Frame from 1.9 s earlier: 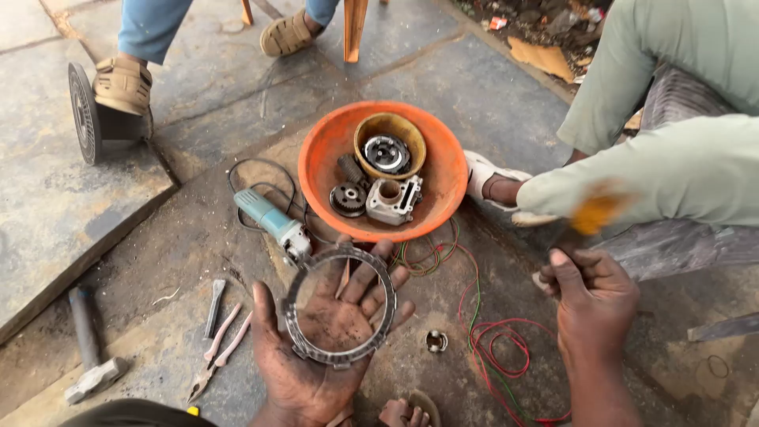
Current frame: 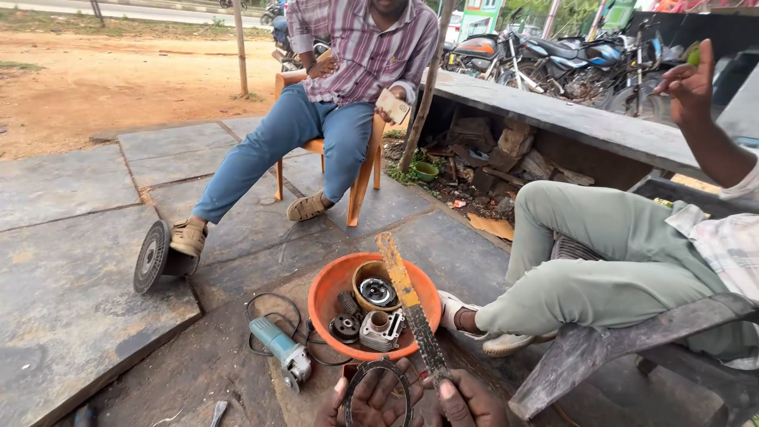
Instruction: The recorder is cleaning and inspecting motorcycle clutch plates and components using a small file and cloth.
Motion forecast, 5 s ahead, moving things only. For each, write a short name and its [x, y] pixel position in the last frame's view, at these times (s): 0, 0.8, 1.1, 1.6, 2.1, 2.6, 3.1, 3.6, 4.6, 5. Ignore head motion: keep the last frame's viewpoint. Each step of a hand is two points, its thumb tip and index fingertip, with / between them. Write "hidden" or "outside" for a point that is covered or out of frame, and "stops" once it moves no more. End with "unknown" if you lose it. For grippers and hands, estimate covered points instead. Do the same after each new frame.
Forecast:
dark clutch plate ring: [378, 395] outside outside outside outside [371, 417] [362, 420] [371, 425] outside outside
orange and black hacksaw blade: [410, 304] outside outside [526, 397] [513, 394] [513, 388] [482, 391] outside outside [503, 402]
right hand: [449, 384]/[435, 381] outside/[456, 423] [479, 418]/[479, 409] [437, 402]/[442, 399] [436, 401]/[438, 397] [437, 407]/[437, 401] outside outside [433, 411]/[438, 400] [424, 419]/[427, 412]

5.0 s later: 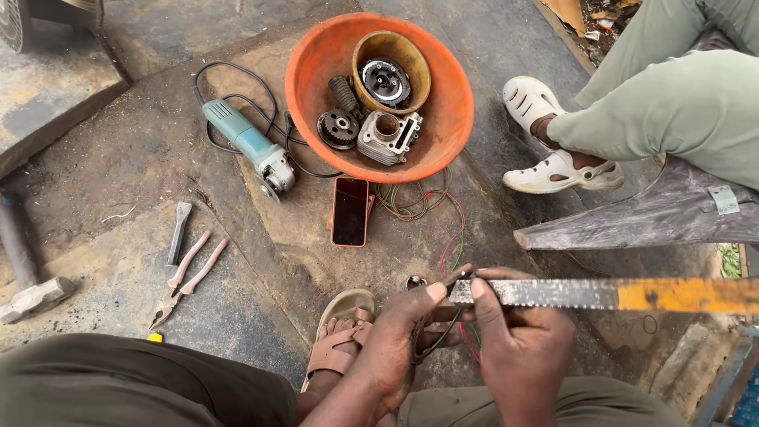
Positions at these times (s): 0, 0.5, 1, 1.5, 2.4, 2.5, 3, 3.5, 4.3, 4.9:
dark clutch plate ring: [436, 320] [438, 320] [435, 325] [431, 333] [431, 337] [436, 332] [429, 331] [432, 334] [434, 327] [439, 319]
orange and black hacksaw blade: [611, 294] [622, 292] [614, 297] [590, 308] [584, 281] [546, 279] [564, 280] [574, 266] [578, 257] [610, 334]
left hand: [431, 286]/[459, 285] [423, 286]/[458, 278] [417, 283]/[448, 291] [399, 265]/[448, 296] [397, 263]/[458, 295] [399, 268]/[459, 296] [411, 276]/[456, 298] [421, 276]/[461, 291] [419, 275]/[454, 288] [409, 266]/[468, 272]
right hand: [478, 286]/[480, 276] [484, 279]/[481, 273] [471, 284]/[472, 277] [439, 302]/[442, 293] [437, 306]/[434, 298] [434, 307]/[434, 298] [445, 296]/[445, 282] [447, 294]/[446, 281] [440, 295]/[441, 282] [499, 297]/[492, 276]

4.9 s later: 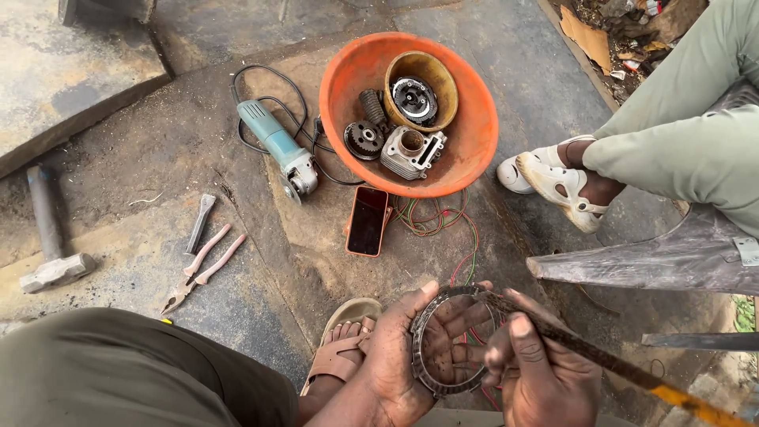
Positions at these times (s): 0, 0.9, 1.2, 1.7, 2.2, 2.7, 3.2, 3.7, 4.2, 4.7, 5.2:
dark clutch plate ring: [455, 339] [439, 311] [438, 336] [434, 338] [428, 337] [421, 336] [413, 339] [411, 337] [412, 334] [409, 332] [429, 327]
orange and black hacksaw blade: [629, 371] [455, 353] [539, 373] [541, 360] [537, 361] [526, 361] [519, 362] [515, 360] [520, 354] [531, 352] [560, 374]
left hand: [430, 283]/[488, 294] [408, 283]/[451, 261] [427, 284]/[468, 279] [406, 269]/[464, 290] [404, 267]/[457, 284] [397, 269]/[445, 301] [398, 272]/[438, 300] [397, 276]/[433, 306] [394, 273]/[428, 303] [387, 268]/[436, 300] [402, 268]/[465, 280]
right hand: [517, 323]/[510, 302] [427, 340]/[445, 302] [444, 327]/[455, 295] [439, 323]/[444, 294] [429, 324]/[432, 299] [425, 322]/[426, 298] [422, 323]/[422, 298] [423, 320]/[422, 296] [425, 319]/[424, 297] [439, 312]/[441, 289] [474, 312]/[488, 285]

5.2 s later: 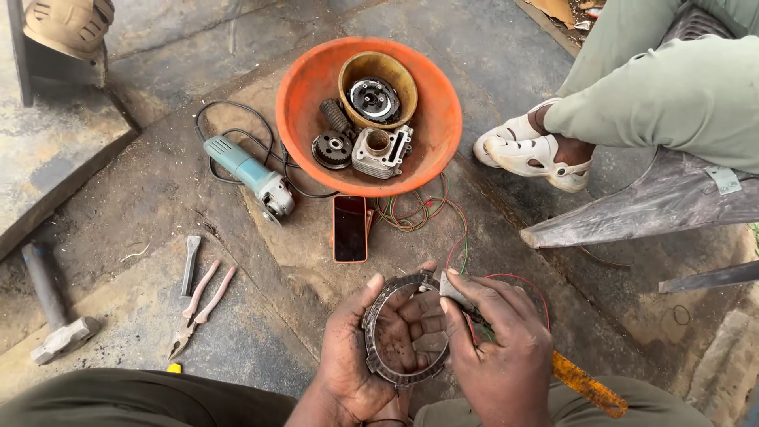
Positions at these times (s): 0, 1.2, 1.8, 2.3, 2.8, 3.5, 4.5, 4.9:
orange and black hacksaw blade: [540, 353] [526, 350] [513, 360] [521, 347] [524, 332] [511, 347] [515, 342] [502, 334]
left hand: [369, 274]/[437, 273] [380, 287]/[424, 273] [383, 294]/[425, 272] [388, 297]/[435, 291] [385, 286]/[430, 268] [384, 286]/[418, 264] [377, 284]/[414, 260] [375, 284]/[414, 263]
right hand: [447, 305]/[455, 275] [438, 301]/[444, 271] [441, 295]/[452, 270] [435, 301]/[443, 274] [429, 301]/[430, 276] [426, 296]/[430, 266] [427, 292]/[430, 267] [421, 292]/[424, 266]

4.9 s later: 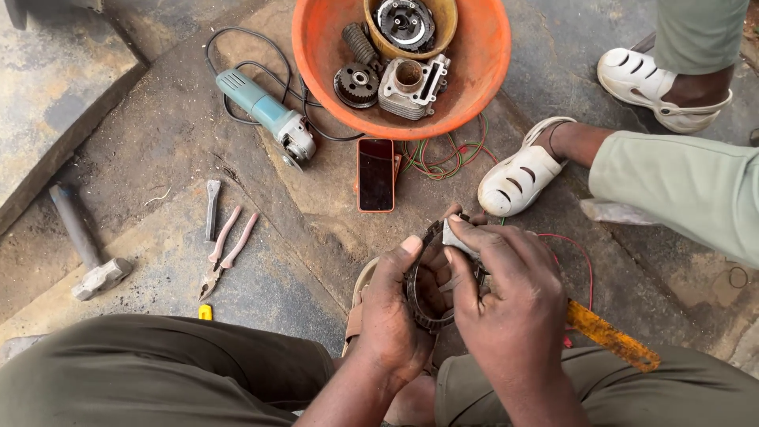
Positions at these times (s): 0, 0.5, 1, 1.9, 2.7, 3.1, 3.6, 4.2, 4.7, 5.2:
dark clutch plate ring: [436, 275] [445, 276] [443, 281] [439, 285] [439, 279] [403, 247] [401, 244] [389, 241] [385, 244] [383, 244]
orange and black hacksaw blade: [560, 304] [571, 307] [584, 309] [586, 306] [582, 310] [580, 313] [580, 314] [555, 338] [553, 328] [553, 313]
left hand: [410, 242]/[453, 217] [419, 243]/[457, 226] [412, 242]/[458, 225] [391, 223]/[465, 240] [399, 224]/[457, 233] [362, 210]/[416, 187] [352, 211]/[404, 181] [325, 227]/[376, 175] [320, 238]/[374, 176] [318, 239]/[379, 172]
right hand: [462, 253]/[468, 224] [466, 252]/[470, 221] [464, 254]/[466, 228] [452, 265]/[450, 239] [459, 264]/[459, 235] [459, 277]/[458, 245] [455, 280]/[454, 250] [424, 302]/[422, 271] [429, 309]/[425, 273] [430, 313]/[426, 282]

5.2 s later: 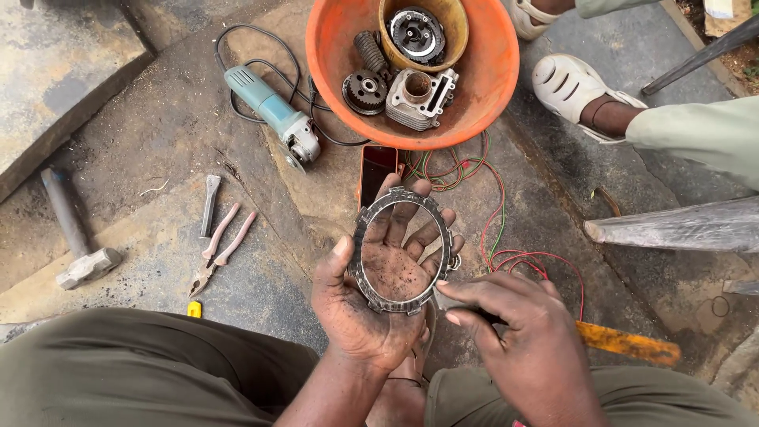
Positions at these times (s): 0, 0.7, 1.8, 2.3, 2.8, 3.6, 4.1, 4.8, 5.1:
dark clutch plate ring: [402, 249] [397, 252] [402, 252] [402, 253] [405, 252] [402, 251] [401, 251] [406, 255] [456, 277]
orange and black hacksaw blade: [563, 329] [558, 322] [533, 326] [520, 331] [522, 328] [519, 323] [522, 326] [566, 329] [610, 371]
left hand: [342, 240]/[400, 179] [351, 244]/[396, 181] [339, 227]/[386, 178] [340, 231]/[389, 176] [343, 229]/[390, 179] [343, 230]/[391, 178] [338, 228]/[388, 175] [346, 243]/[406, 184] [429, 279]/[477, 214]
right hand: [440, 322]/[437, 291] [441, 316]/[432, 287] [431, 313]/[432, 283] [424, 319]/[425, 296] [422, 315]/[424, 293] [421, 306]/[427, 287] [421, 317]/[424, 298] [454, 304]/[449, 278] [496, 266]/[504, 238]

